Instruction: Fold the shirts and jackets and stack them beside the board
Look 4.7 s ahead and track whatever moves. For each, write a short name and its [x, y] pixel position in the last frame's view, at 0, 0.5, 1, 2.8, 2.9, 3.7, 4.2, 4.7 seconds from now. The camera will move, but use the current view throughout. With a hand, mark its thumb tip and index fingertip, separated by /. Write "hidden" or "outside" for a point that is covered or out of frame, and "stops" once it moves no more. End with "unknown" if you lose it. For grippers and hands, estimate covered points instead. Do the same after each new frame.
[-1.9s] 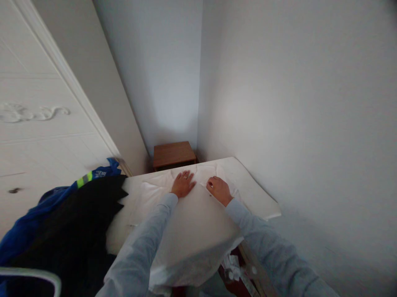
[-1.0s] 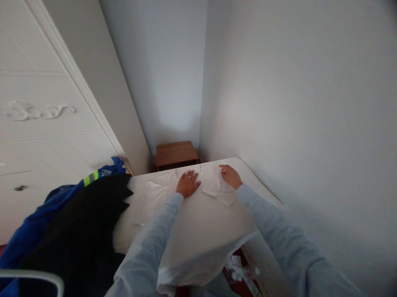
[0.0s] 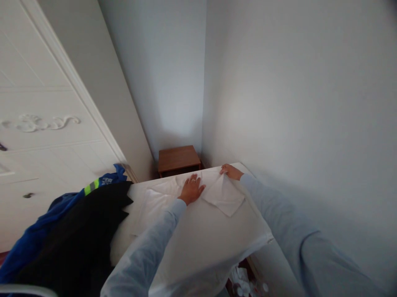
left hand: [204, 186]/[202, 179] [214, 191]/[212, 183] stops
right hand: [227, 173]/[220, 175] [226, 171]/[224, 174] [224, 175]/[226, 176] [225, 173]/[225, 169] [224, 172]/[225, 169] [226, 172]/[224, 174] [229, 171]/[226, 173] [235, 181]/[236, 184]

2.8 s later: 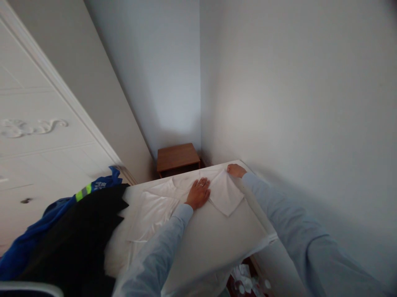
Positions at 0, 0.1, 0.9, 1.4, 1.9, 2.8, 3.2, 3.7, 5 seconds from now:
white T-shirt: [195, 236] [196, 236] [196, 235] [196, 235] [195, 233] [196, 233] [196, 233] [198, 233] [209, 239]
left hand: [209, 190]/[210, 182] [209, 190]/[210, 182] [211, 190]/[210, 182] [210, 190]/[211, 181] [210, 190]/[211, 182] [213, 191]/[211, 182] [213, 192]/[211, 182] [213, 192]/[211, 183] [140, 248]/[140, 234]
right hand: [224, 171]/[224, 167] [223, 170]/[224, 168] [225, 171]/[223, 172] [228, 169]/[225, 172] [234, 180]/[236, 182] [239, 191]/[241, 191] [243, 196]/[242, 190] [246, 196]/[244, 195] [145, 190]/[144, 191]

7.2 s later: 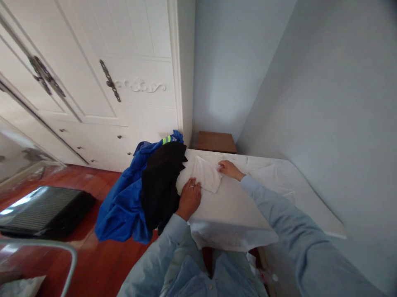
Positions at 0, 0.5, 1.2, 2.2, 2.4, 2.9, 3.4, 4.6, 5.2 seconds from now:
white T-shirt: [241, 206] [239, 208] [235, 207] [234, 205] [234, 205] [235, 206] [229, 202] stops
left hand: [198, 190]/[201, 184] [198, 191]/[200, 185] [198, 189]/[199, 182] [201, 190]/[201, 183] [204, 193]/[205, 187] [200, 184]/[200, 181] [218, 180]/[215, 170] [227, 164]/[230, 166] [225, 165]/[227, 166]
right hand: [218, 170]/[217, 167] [216, 177]/[213, 171] [219, 189]/[214, 188] [223, 173]/[222, 168] [217, 195]/[215, 191] [222, 197]/[217, 193] [235, 172]/[233, 165] [241, 165]/[236, 166] [241, 165]/[239, 165]

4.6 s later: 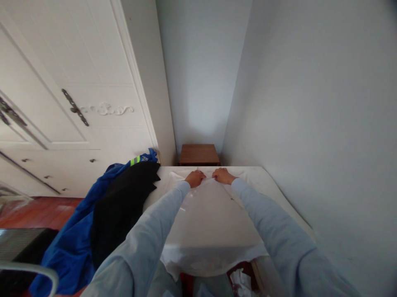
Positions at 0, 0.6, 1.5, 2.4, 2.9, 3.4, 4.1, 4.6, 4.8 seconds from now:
white T-shirt: [209, 223] [209, 222] [210, 222] [209, 222] [209, 222] [210, 221] [211, 220] [209, 215] [209, 214]
left hand: [202, 178]/[206, 180] [202, 179]/[203, 180] [200, 178]/[201, 179] [197, 172]/[197, 172] [190, 170]/[190, 167] [186, 173]/[184, 167] [186, 172]/[183, 166] [189, 183]/[187, 173] [188, 199]/[184, 185]
right hand: [217, 178]/[213, 180] [217, 177]/[216, 178] [218, 177]/[216, 178] [218, 172]/[216, 173] [226, 173]/[224, 169] [231, 175]/[230, 170] [234, 176]/[232, 170] [235, 187]/[231, 177] [245, 207]/[241, 193]

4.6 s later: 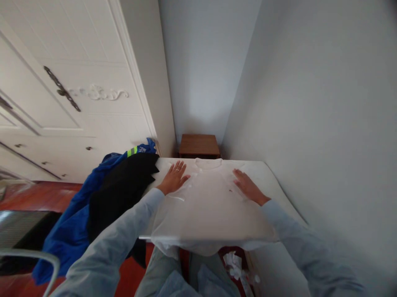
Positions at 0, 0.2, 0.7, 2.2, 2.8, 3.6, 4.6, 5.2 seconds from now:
white T-shirt: [207, 208] [207, 207] [210, 207] [208, 210] [213, 212] [212, 213] [214, 221] [210, 209]
left hand: [188, 176]/[186, 165] [186, 192]/[183, 178] [184, 191]/[182, 180] [180, 227]/[182, 208] [180, 226]/[181, 207] [180, 225]/[181, 207] [163, 229]/[169, 215] [158, 252]/[162, 254]
right hand: [235, 181]/[231, 171] [243, 202]/[241, 188] [262, 217]/[256, 204] [253, 233]/[250, 214] [251, 224]/[247, 212] [254, 224]/[246, 216] [282, 251]/[271, 244] [245, 262]/[245, 263]

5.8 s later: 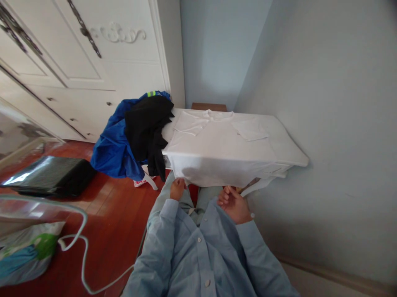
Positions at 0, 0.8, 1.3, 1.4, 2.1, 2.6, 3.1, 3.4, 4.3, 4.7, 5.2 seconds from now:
left hand: [182, 179]/[185, 185] [216, 195]/[217, 198] [215, 195]/[217, 202] [216, 194]/[217, 201] [216, 194]/[220, 199] [215, 195]/[217, 203] [217, 196]/[216, 198] [219, 198]/[207, 195] [218, 200]/[205, 196] [218, 201]/[207, 198] [215, 199]/[207, 198]
right hand: [228, 185]/[228, 193] [218, 191]/[216, 207] [218, 191]/[216, 206] [218, 191]/[216, 206] [220, 192]/[216, 204] [218, 193]/[215, 206] [219, 193]/[215, 205] [217, 194]/[215, 207] [216, 196]/[216, 208] stops

